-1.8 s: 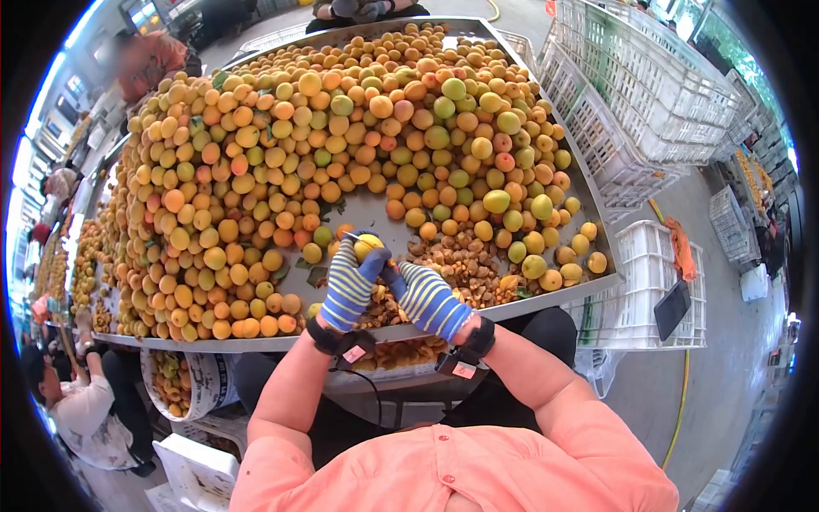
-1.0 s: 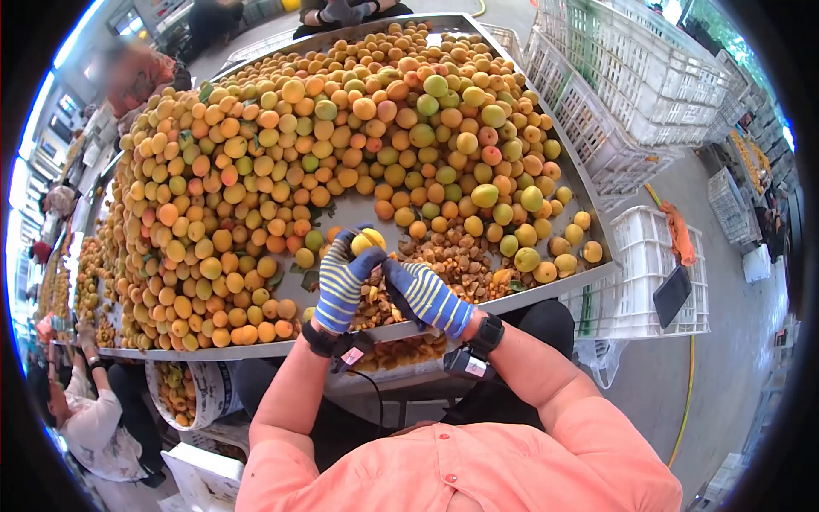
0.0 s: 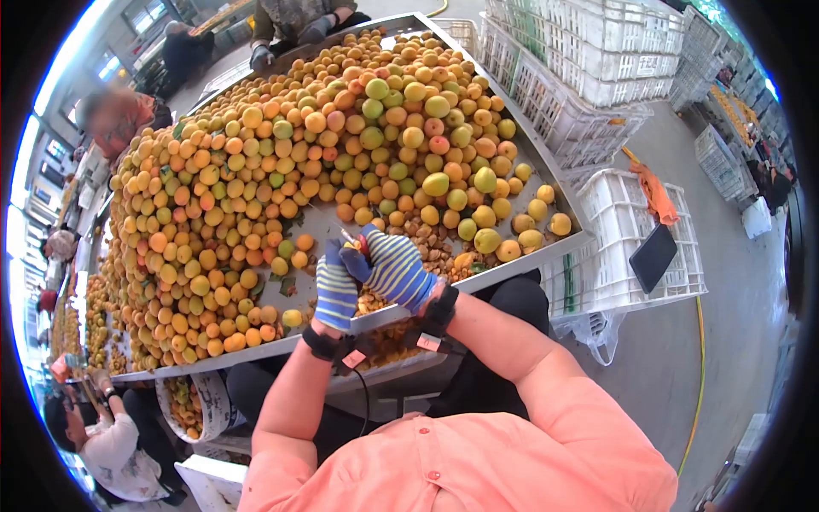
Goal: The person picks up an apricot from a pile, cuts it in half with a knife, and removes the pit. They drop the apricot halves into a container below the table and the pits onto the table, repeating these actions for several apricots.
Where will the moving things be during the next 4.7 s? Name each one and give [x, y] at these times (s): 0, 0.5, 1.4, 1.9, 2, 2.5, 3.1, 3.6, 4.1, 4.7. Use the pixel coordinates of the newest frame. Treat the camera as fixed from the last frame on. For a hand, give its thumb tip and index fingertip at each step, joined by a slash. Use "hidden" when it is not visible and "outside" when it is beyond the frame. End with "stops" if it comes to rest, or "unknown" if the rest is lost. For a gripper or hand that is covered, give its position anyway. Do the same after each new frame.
curved knife with red handle: [358, 243] [353, 249] [411, 191] [429, 184] [424, 188] [437, 182] [426, 184] [382, 210] [384, 214] [376, 231]
yellow-orange apricot: [351, 248] [348, 258] [367, 282] [389, 272] [392, 274] [393, 268] [375, 259] [357, 247] [375, 256] [378, 277]
left hand: [339, 244]/[348, 249] [354, 256]/[370, 247] [351, 263]/[363, 259] [365, 250]/[391, 258] [372, 250]/[391, 258] [370, 245]/[391, 251] [344, 242]/[372, 246] [323, 230]/[346, 236] [343, 236]/[361, 232] [359, 252]/[383, 253]
right hand: [343, 252]/[365, 249] [345, 275]/[361, 250] [391, 198]/[396, 225] [409, 179]/[403, 206] [404, 185]/[397, 210] [424, 175]/[428, 212] [415, 174]/[417, 206] [370, 223]/[372, 236] [372, 226]/[386, 223] [372, 243]/[384, 240]

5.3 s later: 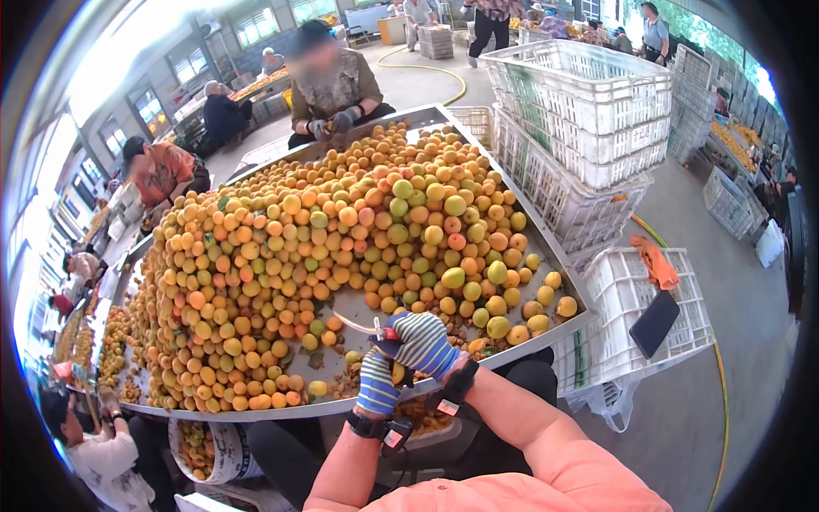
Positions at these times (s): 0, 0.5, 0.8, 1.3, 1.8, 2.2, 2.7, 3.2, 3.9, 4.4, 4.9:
curved knife with red handle: [381, 333] [412, 300] [394, 333] [390, 332] [392, 336] [393, 323] [382, 341] [387, 333] [383, 332] [369, 327] [379, 338]
yellow-orange apricot: [399, 369] [375, 357] [379, 364] [395, 440] hidden hidden hidden hidden hidden hidden hidden
small yellow-green apricot: [317, 388] [317, 388] [317, 388] [317, 388] [320, 387] [325, 370] [351, 351] [372, 350] [369, 341] [358, 330] [357, 333]
left hand: [388, 342]/[396, 333] [365, 329]/[369, 327] [370, 332]/[382, 327] [386, 420]/[400, 417] [317, 391]/[315, 373] [317, 375]/[333, 364] [340, 354]/[351, 347] [361, 350]/[374, 339] [364, 337]/[370, 332] [348, 326]/[355, 318] [343, 331]/[352, 322]
right hand: [376, 344]/[396, 336] [399, 314]/[396, 320] [385, 347]/[388, 330] [390, 346]/[405, 338] [390, 347]/[401, 337] [390, 337]/[396, 332] [386, 351]/[382, 352] [390, 340]/[387, 339] [379, 338]/[385, 341] [380, 319]/[382, 345] [378, 346]/[386, 346]

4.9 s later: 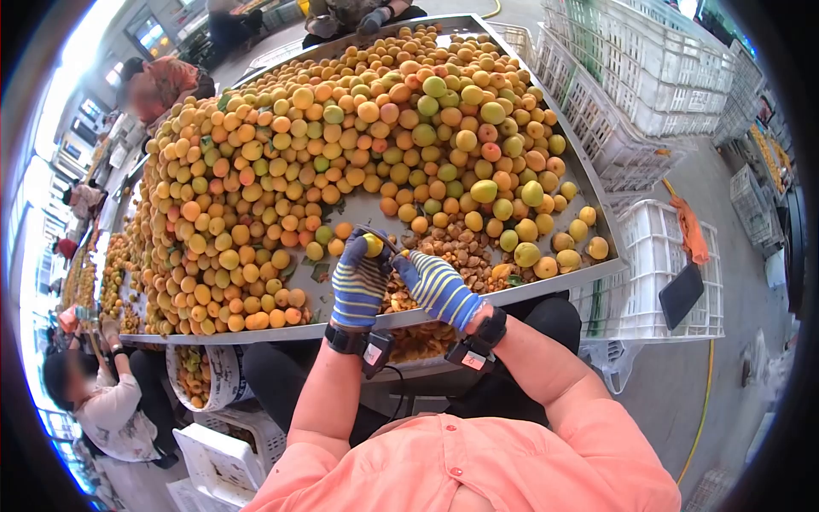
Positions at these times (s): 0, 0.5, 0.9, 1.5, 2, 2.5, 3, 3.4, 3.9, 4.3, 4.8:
curved knife with red handle: [398, 253] [405, 257] [414, 253] [413, 254] [406, 258] [401, 258] [405, 258] [431, 230] [454, 233] [457, 239] [455, 229]
small yellow-green apricot: [371, 244] [381, 242] [393, 239] [388, 242] [392, 249] [379, 248] [381, 247] [411, 250] [436, 247] stops
left hand: [356, 243]/[368, 231] [369, 237]/[379, 222] [397, 240]/[400, 226] [392, 240]/[386, 218] [381, 240]/[396, 232] [391, 246]/[378, 220] [394, 251]/[371, 215] [421, 255]/[413, 240] [434, 250]/[425, 244] [427, 233]/[439, 236] [419, 232]/[425, 236]
right hand: [397, 263]/[405, 263] [402, 265]/[413, 266] [412, 264]/[425, 259] [412, 266]/[423, 265] [409, 273]/[418, 265] [403, 278]/[408, 284] [415, 261]/[423, 298] [426, 238]/[420, 243] [448, 239]/[437, 246] [445, 246]/[456, 245] [449, 232]/[435, 246]

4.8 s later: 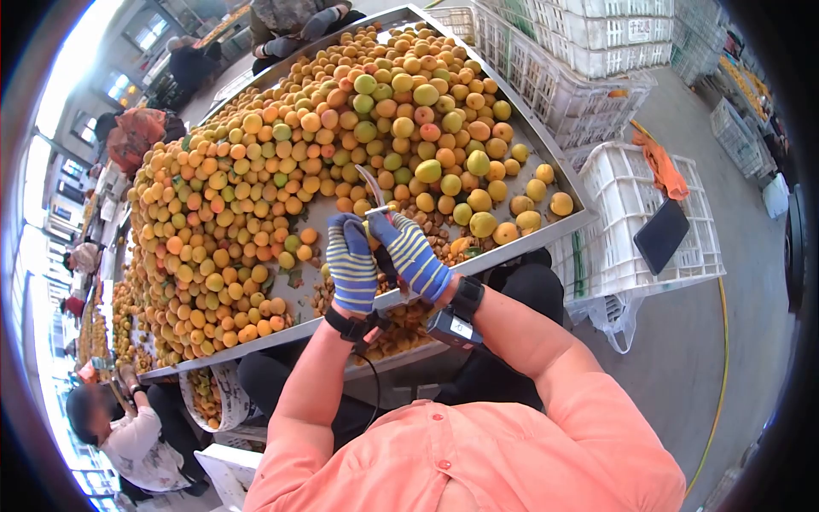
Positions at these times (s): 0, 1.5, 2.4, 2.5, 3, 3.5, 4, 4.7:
curved knife with red handle: [381, 211] [374, 246] [372, 241] [374, 238] [385, 227] [372, 245] [375, 244] [344, 254]
small yellow-green apricot: [369, 232] [339, 231] [351, 230] [352, 230] [364, 231] [345, 235] [346, 233] [331, 244]
left hand: [351, 221]/[360, 224] [333, 239]/[331, 214] [360, 222]/[357, 223] [359, 219]/[360, 223] [351, 229]/[365, 223] [342, 237]/[345, 227] [349, 233]/[345, 226] [335, 242]/[344, 248]
right hand: [374, 215]/[367, 231] [372, 258]/[382, 250] [376, 246]/[382, 276] [376, 241]/[385, 270] [383, 233]/[379, 240] [371, 256]/[378, 254] [375, 258]/[389, 248] [344, 267]/[349, 274]

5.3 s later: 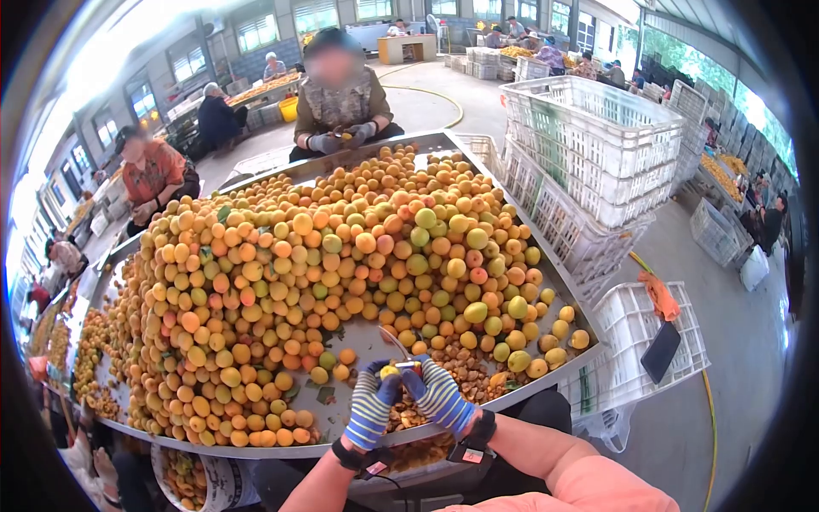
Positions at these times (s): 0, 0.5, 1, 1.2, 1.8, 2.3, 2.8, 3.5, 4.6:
curved knife with red handle: [409, 365] [421, 361] [432, 362] [436, 362] [449, 363] [458, 360] [442, 385] [433, 394] [453, 365]
small yellow-green apricot: [389, 374] [411, 377] hidden hidden hidden [426, 372] [417, 376] [404, 382] [392, 380]
left hand: [395, 374]/[391, 365] [416, 383]/[409, 372] [430, 355]/[435, 347] [467, 346]/[473, 338] [435, 364]/[440, 354] [408, 372]/[424, 370] [399, 376]/[422, 373] [414, 376]/[416, 378] [403, 381]/[391, 370]
right hand: [404, 375]/[404, 372] [416, 371]/[408, 375] [430, 369]/[426, 362] [440, 369]/[436, 363] [442, 383]/[437, 379] [457, 368]/[445, 371] [442, 397]/[448, 391] [431, 407]/[428, 408] [448, 373]/[443, 377]

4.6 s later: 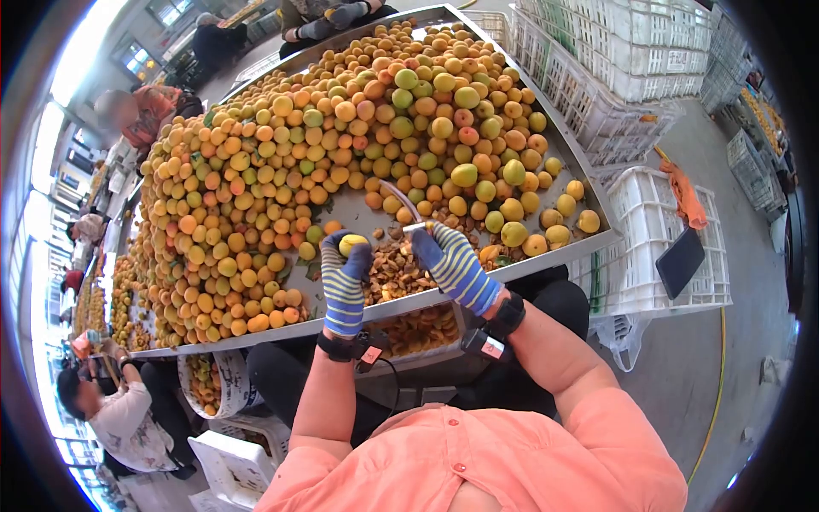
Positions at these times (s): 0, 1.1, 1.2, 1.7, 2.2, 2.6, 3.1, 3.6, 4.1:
curved knife with red handle: [418, 227] [433, 210] [427, 218] [419, 235] [479, 188] [484, 188] [492, 182] [478, 178] [536, 167]
small yellow-green apricot: [353, 244] [385, 242] [373, 239] [387, 252] [428, 272] [437, 269] [440, 261] [449, 258] [459, 255]
left hand: [362, 245]/[354, 233] [370, 243]/[383, 229] [366, 244]/[375, 230] [375, 248]/[395, 237] [403, 246]/[434, 250] [409, 248]/[439, 247] [417, 247]/[437, 245] [458, 233]/[465, 229] [434, 242]/[457, 235]
right hand: [411, 236]/[409, 241] [416, 225]/[412, 222] [415, 234]/[410, 225] [406, 246]/[409, 234] [459, 178]/[457, 209] [462, 181]/[449, 198] [470, 173]/[459, 200] [473, 185]/[473, 170] [515, 172]/[505, 190]

